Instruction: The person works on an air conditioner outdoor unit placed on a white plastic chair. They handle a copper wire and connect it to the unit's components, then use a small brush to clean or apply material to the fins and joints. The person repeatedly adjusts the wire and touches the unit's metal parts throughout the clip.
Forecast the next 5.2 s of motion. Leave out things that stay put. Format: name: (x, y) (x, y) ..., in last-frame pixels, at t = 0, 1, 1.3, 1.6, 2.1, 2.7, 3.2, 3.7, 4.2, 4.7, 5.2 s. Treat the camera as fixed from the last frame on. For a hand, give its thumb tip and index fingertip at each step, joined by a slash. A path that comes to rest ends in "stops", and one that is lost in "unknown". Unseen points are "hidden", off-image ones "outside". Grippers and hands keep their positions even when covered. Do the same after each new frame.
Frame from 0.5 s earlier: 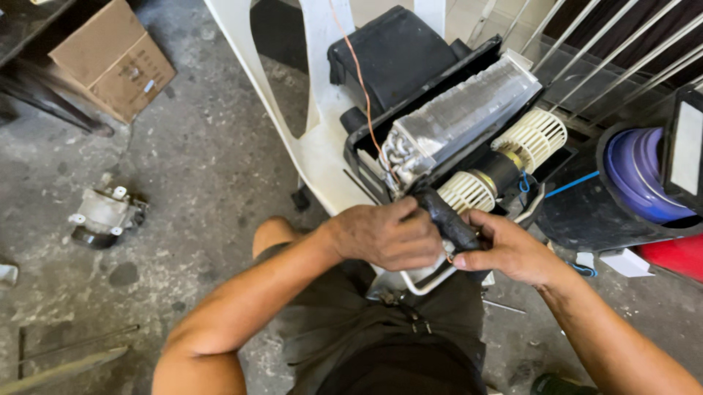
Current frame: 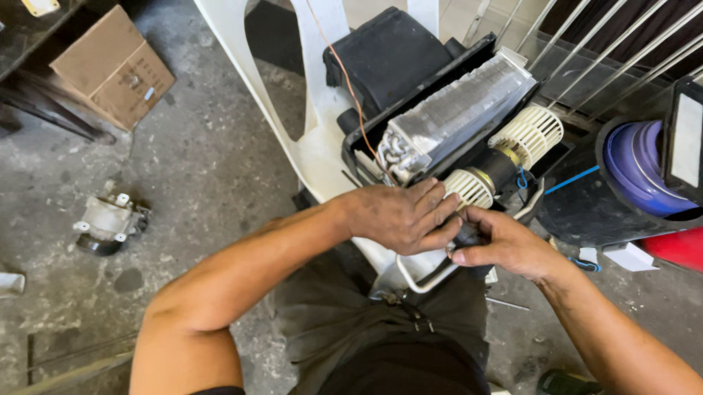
black air conditioner unit with finned coil and blower wheels: (453, 126) (447, 134) (455, 135) (449, 128) (456, 133) (467, 138) (461, 137) (456, 131) (446, 142) (447, 149) (449, 149)
left hand: (435, 235)/(453, 215) (444, 267)/(431, 236) (448, 269)/(428, 230) (461, 266)/(424, 224) (462, 267)/(419, 226) (470, 272)/(417, 224) (454, 280)/(411, 229) (432, 291)/(419, 250) (443, 302)/(435, 273) (432, 311)/(428, 285) (461, 313)/(439, 288)
right hand: (456, 258)/(447, 234) (460, 263)/(462, 243) (471, 280)/(459, 237) (468, 279)/(454, 230) (513, 251)/(492, 220) (468, 285)/(468, 255) (473, 300)/(463, 264) (473, 298)/(471, 271) (481, 298)/(470, 268) (486, 304)/(472, 269) (490, 306)/(475, 271)

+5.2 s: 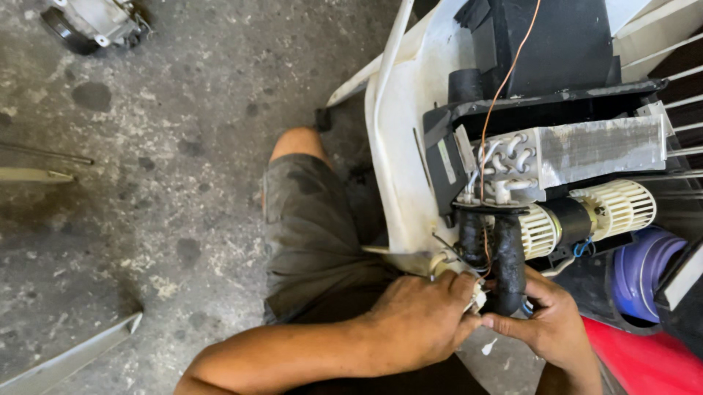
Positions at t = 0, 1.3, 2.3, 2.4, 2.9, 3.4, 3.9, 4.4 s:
black air conditioner unit with finned coil and blower wheels: (555, 162) (562, 158) (586, 146) (575, 148) (563, 163) (557, 167) (551, 149) (559, 145)
left hand: (475, 325)/(460, 289) (500, 129)/(517, 94) (502, 147)/(567, 103) (510, 146)/(562, 103) (517, 147)/(561, 119) (533, 160)/(567, 125) (519, 159)/(538, 142) (506, 190)/(517, 166)
right hand: (486, 323)/(490, 287) (499, 319)/(513, 293) (616, 231)/(620, 214) (625, 179)/(618, 169) (560, 132)/(639, 161) (571, 157)/(621, 173) (572, 129)/(543, 92) (612, 150)/(583, 114)

